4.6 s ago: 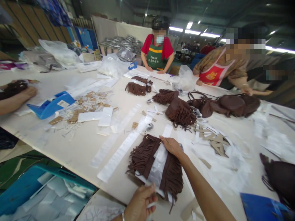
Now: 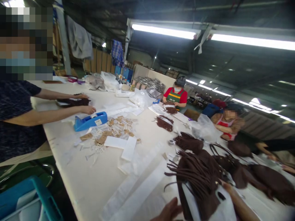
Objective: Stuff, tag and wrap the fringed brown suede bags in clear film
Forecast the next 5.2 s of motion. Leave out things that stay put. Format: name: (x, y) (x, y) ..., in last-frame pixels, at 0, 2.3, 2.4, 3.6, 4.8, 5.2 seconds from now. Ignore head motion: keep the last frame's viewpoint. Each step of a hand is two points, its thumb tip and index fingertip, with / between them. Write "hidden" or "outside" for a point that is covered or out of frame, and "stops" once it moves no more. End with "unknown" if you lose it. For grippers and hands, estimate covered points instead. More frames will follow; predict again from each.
fringed brown suede bag with film band: (198, 187) (148, 122) stops
fringed brown suede bag: hidden (203, 171) (205, 171) outside outside outside
left hand: outside/(177, 198) (155, 148)/(153, 146) (157, 151)/(155, 149) outside/(223, 218) (192, 216)/(196, 213) outside/(207, 220)
right hand: (214, 176)/(205, 172) (213, 164)/(215, 167) (215, 165)/(217, 167) outside outside outside

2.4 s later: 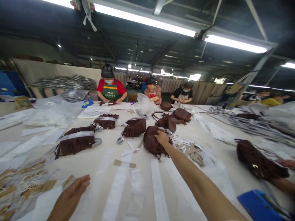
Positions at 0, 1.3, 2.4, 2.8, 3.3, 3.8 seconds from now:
fringed brown suede bag: (155, 141) (169, 179) (165, 187) (169, 186) (172, 181) (172, 173)
short strip of clear film: (136, 187) (136, 187) (136, 187) (136, 187) (136, 187) (138, 207)
left hand: (92, 181)/(92, 177) (170, 187)/(172, 178) (157, 202)/(160, 192) (169, 210)/(166, 194) (140, 213)/(131, 198) (139, 215)/outside
right hand: (155, 134)/(157, 135) (198, 192)/(198, 191) (192, 204)/(182, 186) (194, 203)/(188, 189) (195, 203)/(190, 191) unknown

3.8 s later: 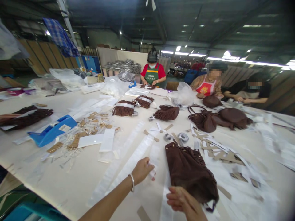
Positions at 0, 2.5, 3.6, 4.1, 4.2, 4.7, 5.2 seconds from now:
fringed brown suede bag: (190, 172) (190, 172) (190, 172) (190, 172) (190, 172) (180, 163) (167, 169)
fringed brown suede bag: (167, 113) (167, 113) (162, 120) stops
short strip of clear film: (153, 163) (142, 125) hidden hidden hidden hidden hidden
left hand: (154, 164)/(151, 166) (142, 136)/(141, 127) (143, 129)/(141, 125) (147, 152)/(149, 148) (153, 167)/(156, 163) (168, 195)/(168, 185) outside/(175, 211)

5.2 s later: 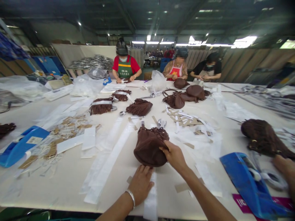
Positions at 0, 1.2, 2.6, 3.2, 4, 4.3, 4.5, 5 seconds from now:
left hand: (154, 183)/(154, 169) (141, 154)/(147, 146) (148, 157)/(148, 150) (148, 155)/(150, 157) (154, 164)/(152, 147) (157, 159)/(152, 154) (154, 155)/(149, 152) (142, 150)/(139, 152)
right hand: (163, 147)/(160, 146) (169, 160)/(174, 154) (168, 156)/(168, 154) (166, 157)/(165, 155) (166, 157)/(167, 156) (166, 157)/(166, 156) (167, 157)/(167, 156) (170, 154)/(170, 154)

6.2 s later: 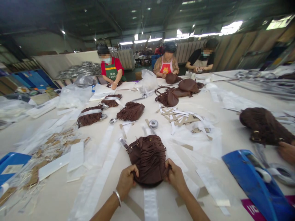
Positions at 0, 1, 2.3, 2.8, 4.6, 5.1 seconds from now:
fringed brown suede bag: (148, 160) (145, 164) (142, 160) (142, 161) (143, 165) (142, 168)
left hand: (133, 178)/(137, 176) (136, 174)/(133, 172) (132, 179)/(132, 158) (130, 170)/(135, 158) (129, 156)/(131, 163) (130, 162)/(129, 166)
right hand: (170, 173)/(167, 170) (124, 148)/(129, 144) (128, 135)/(131, 135) (155, 169)/(156, 160) (165, 156)/(164, 163) (157, 158)/(158, 156)

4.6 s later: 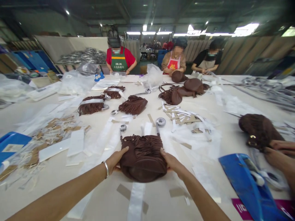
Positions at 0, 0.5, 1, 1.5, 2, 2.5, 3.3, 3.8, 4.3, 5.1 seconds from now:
left hand: (130, 148)/(130, 155) (130, 154)/(129, 157) (131, 159)/(132, 150) (141, 169)/(143, 161) (140, 163)/(142, 163) (126, 168)/(135, 160) (125, 172)/(134, 165) (147, 186)/(146, 169) (144, 186)/(144, 168) (122, 176)/(122, 169)
right hand: (166, 152)/(163, 158) (156, 153)/(158, 151) (168, 178)/(169, 162) (161, 175)/(161, 166) (158, 174)/(158, 159) (154, 172)/(152, 169) (155, 180)/(152, 178) (161, 175)/(150, 169) (151, 161)/(143, 153) (122, 139)/(125, 139)

